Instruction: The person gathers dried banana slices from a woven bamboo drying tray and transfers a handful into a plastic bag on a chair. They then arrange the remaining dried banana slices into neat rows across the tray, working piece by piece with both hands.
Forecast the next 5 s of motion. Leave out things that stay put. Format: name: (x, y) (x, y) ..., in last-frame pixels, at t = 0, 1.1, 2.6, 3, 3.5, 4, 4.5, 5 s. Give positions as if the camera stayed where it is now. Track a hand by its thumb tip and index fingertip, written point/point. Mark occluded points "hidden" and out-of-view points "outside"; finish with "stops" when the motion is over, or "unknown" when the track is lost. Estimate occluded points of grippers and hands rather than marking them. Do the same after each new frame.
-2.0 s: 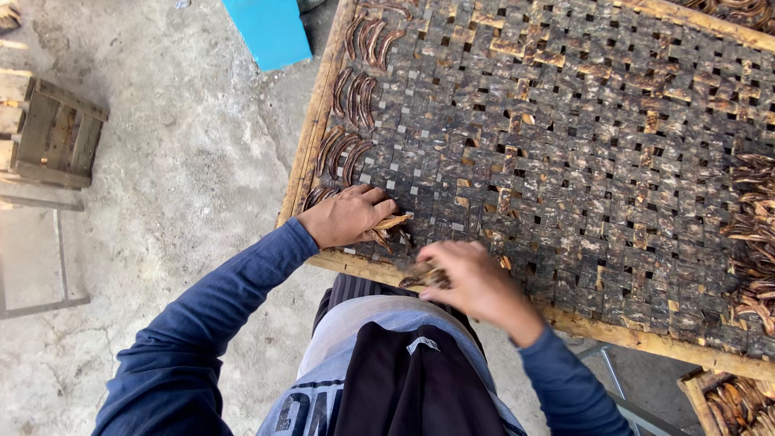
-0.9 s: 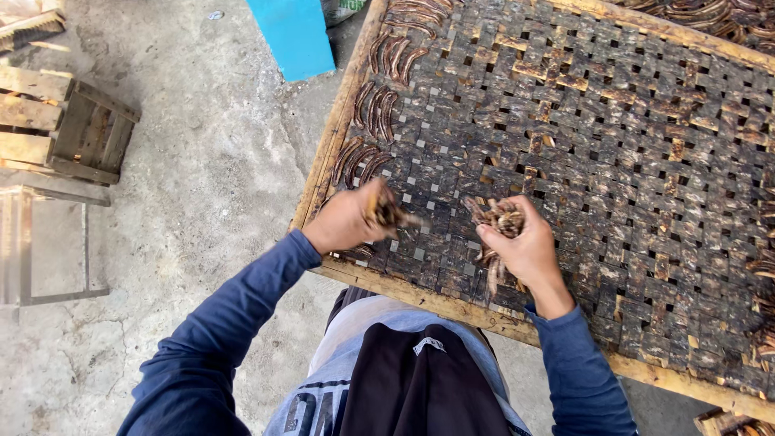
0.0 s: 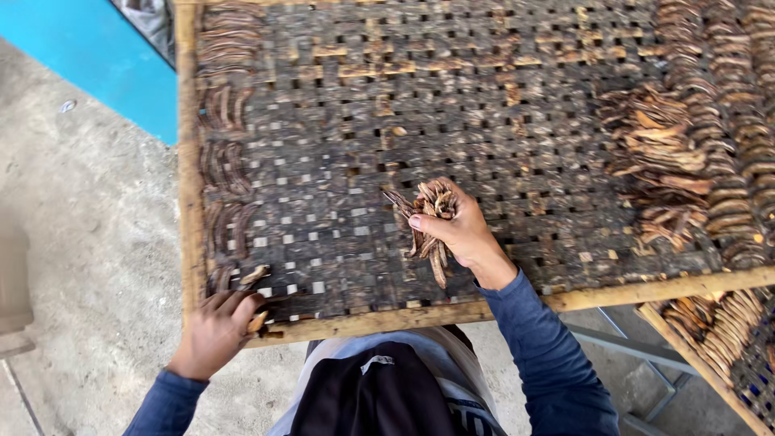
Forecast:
bunch of dried banana slices: (426, 218) (564, 232) (563, 217) stops
bunch of dried banana slices: (252, 303) (243, 292) (599, 206) (579, 205) stops
bunch of dried banana slices: (232, 39) (232, 39) (232, 39) (232, 39) (232, 39) (232, 41) (232, 61) (262, 50)
left hand: (251, 320)/(252, 300) (239, 305)/(218, 297) (590, 240)/(575, 167) (511, 222)/(501, 152) (229, 223)/(181, 195) (238, 228)/(197, 199) (192, 31)/(183, 8) (212, 26)/(207, 4)
right hand: (415, 219)/(423, 198) (569, 234)/(562, 223) (637, 239)/(669, 203) (590, 216)/(585, 185) (386, 107)/(375, 81) (217, 51)/(245, 0) (240, 73)/(237, 53) (267, 65)/(264, 54)

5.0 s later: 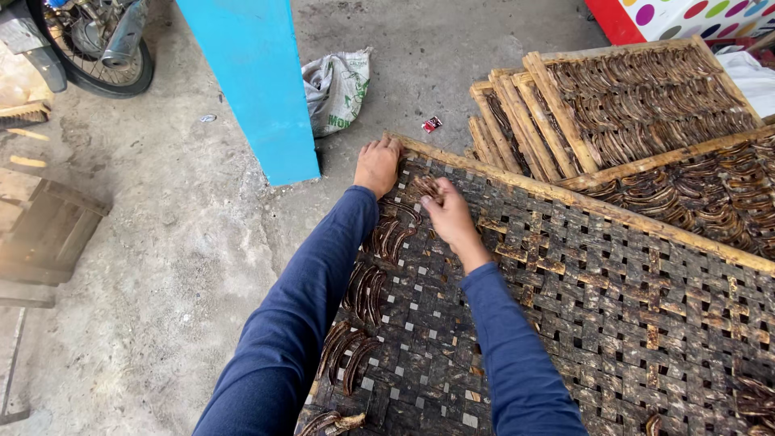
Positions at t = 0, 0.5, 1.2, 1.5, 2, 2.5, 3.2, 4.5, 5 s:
bunch of dried banana slices: (426, 189) (400, 206) (395, 250) (377, 268) (363, 300) (416, 323) outside outside outside
bunch of dried banana slices: (329, 424) (329, 424) (340, 422) (340, 427) (340, 352) (342, 341) (346, 346) (345, 301) outside
left hand: (395, 156)/(402, 141) (302, 304)/(305, 291) (344, 429)/(337, 399) (341, 432)/(340, 411) (362, 347)/(340, 332) (346, 338)/(336, 310) (350, 348)/(355, 331) (347, 307)/(352, 294) outside
right hand: (423, 201)/(425, 191) (403, 213)/(394, 203) (412, 247)/(393, 231) (390, 271)/(366, 261) (391, 285)/(356, 278) (422, 340)/(416, 315) outside/(325, 421) outside/(405, 428) outside

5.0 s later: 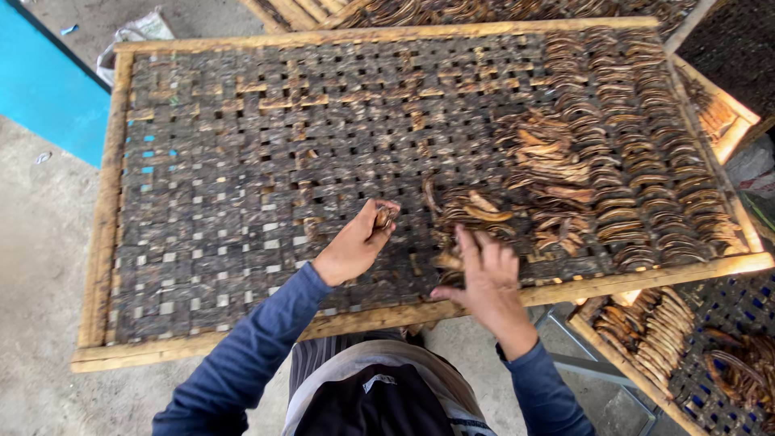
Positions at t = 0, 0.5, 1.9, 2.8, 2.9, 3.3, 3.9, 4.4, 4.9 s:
bunch of dried banana slices: (453, 260) (468, 273) stops
bunch of dried banana slices: (383, 219) (485, 212) (466, 199) stops
bunch of dried banana slices: (593, 151) (593, 151) (593, 151) (593, 151) (593, 151) (593, 151) (593, 151) (593, 151) (586, 51)
left hand: (385, 231)/(394, 212) (498, 212)/(497, 186) (485, 180)/(486, 171) (442, 187)/(438, 176) (448, 194)/(439, 183) (469, 225)/(463, 211) (464, 225)/(450, 196) (471, 248)/(457, 221) (427, 281)/(415, 264)
right hand: (438, 287)/(461, 228) (495, 276)/(494, 249) (479, 190)/(477, 180) (492, 221)/(494, 210) (492, 216)/(495, 209) (506, 192)/(505, 181) (596, 151)/(580, 142) (551, 41)/(562, 21) (532, 54)/(548, 32)

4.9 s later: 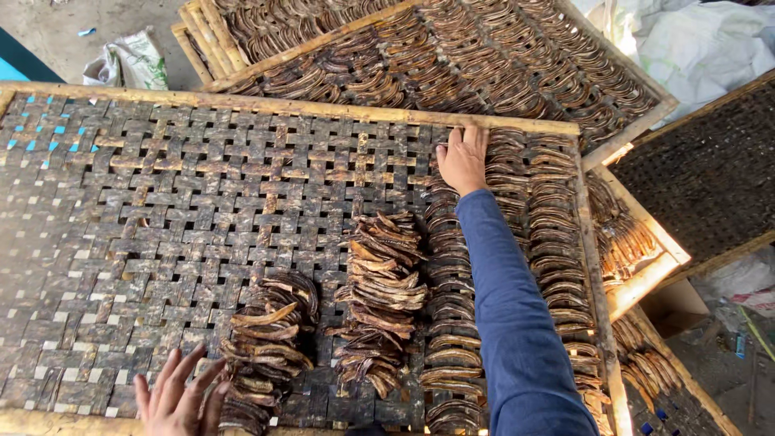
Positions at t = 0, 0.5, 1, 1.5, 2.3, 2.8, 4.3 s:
bunch of dried banana slices: (451, 163) (442, 175) (441, 202) (440, 216) (448, 259) (456, 301) (463, 415)
left hand: (225, 385)/(219, 363) (228, 382)/(224, 359) (225, 390)/(223, 370) (235, 388)/(237, 369) (231, 391)/(231, 374) (241, 380)/(244, 366) (331, 418)/(341, 404)
right hand: (437, 143)/(455, 123) (438, 175)/(454, 161) (432, 210)/(457, 170) (436, 212)/(450, 192) (451, 266)/(456, 237) (451, 314)/(463, 269) outside/(451, 409)

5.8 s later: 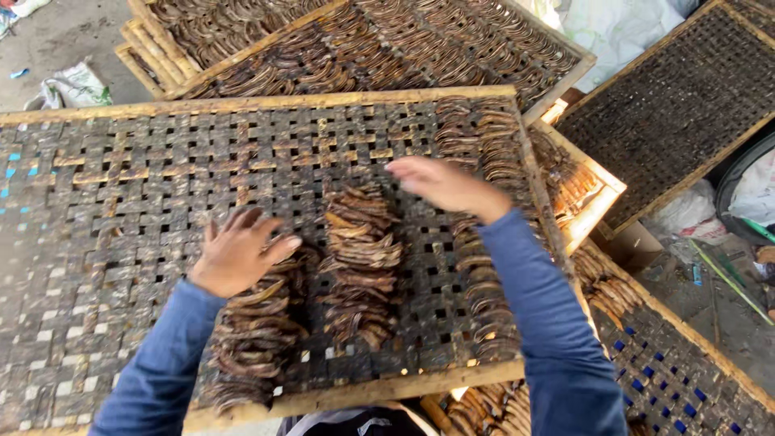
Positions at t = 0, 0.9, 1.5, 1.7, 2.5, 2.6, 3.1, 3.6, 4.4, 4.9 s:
bunch of dried banana slices: (472, 230) (468, 117) (470, 133) (471, 145) (476, 187) (475, 190) (476, 215) (478, 228) (483, 237) (487, 242)
bunch of dried banana slices: (511, 188) (500, 127) (495, 140) (495, 148) (502, 185) (504, 191) (513, 217) (527, 254) (542, 277) (544, 273)
left hand: (294, 246)/(282, 224) (456, 128)/(443, 95) (446, 136)/(453, 116) (455, 151)/(454, 134) (466, 193)/(459, 180) (468, 207)/(456, 190) (475, 230)/(459, 210) (471, 236)/(464, 205) (471, 239)/(469, 219) (470, 239)/(477, 227)
right hand: (404, 184)/(390, 169) (484, 124)/(485, 102) (488, 149)/(483, 130) (485, 155)/(488, 124) (497, 203)/(491, 175) (500, 209)/(495, 189) (505, 232)/(509, 208) (519, 271)/(521, 239) (534, 294)/(531, 267) (531, 284)/(530, 259)

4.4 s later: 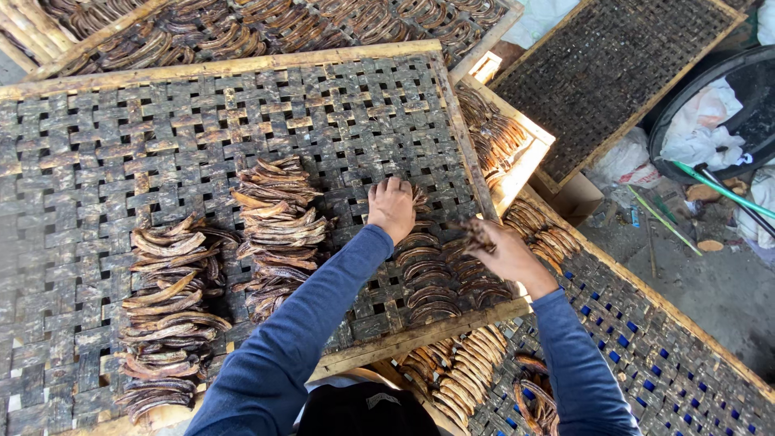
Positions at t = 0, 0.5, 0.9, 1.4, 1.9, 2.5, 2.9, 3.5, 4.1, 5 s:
bunch of dried banana slices: (409, 201) (413, 206) (414, 214) (415, 229) (428, 251) (431, 266) (439, 284) (443, 296) (448, 289) (409, 259)
bunch of dried banana slices: (477, 236) (476, 232) (466, 257) (473, 278) (475, 282) (484, 291) (485, 295) (505, 314) (554, 326) (454, 260)
left hand: (407, 206)/(403, 185) (406, 205)/(411, 192) (402, 217)/(412, 198) (406, 231)/(416, 208) (421, 254)/(431, 227) (418, 267)/(439, 237) (430, 299)/(446, 262) (423, 310)/(451, 280) (435, 285)/(462, 273) (418, 266)/(410, 232)
right hand: (471, 254)/(469, 227) (468, 244)/(465, 219) (470, 275)/(468, 243) (477, 302)/(471, 263) (477, 313)/(477, 268) (487, 316)/(487, 274) (485, 322)/(481, 278) (494, 321)/(498, 296) (550, 313)/(553, 300) (431, 266)/(443, 242)

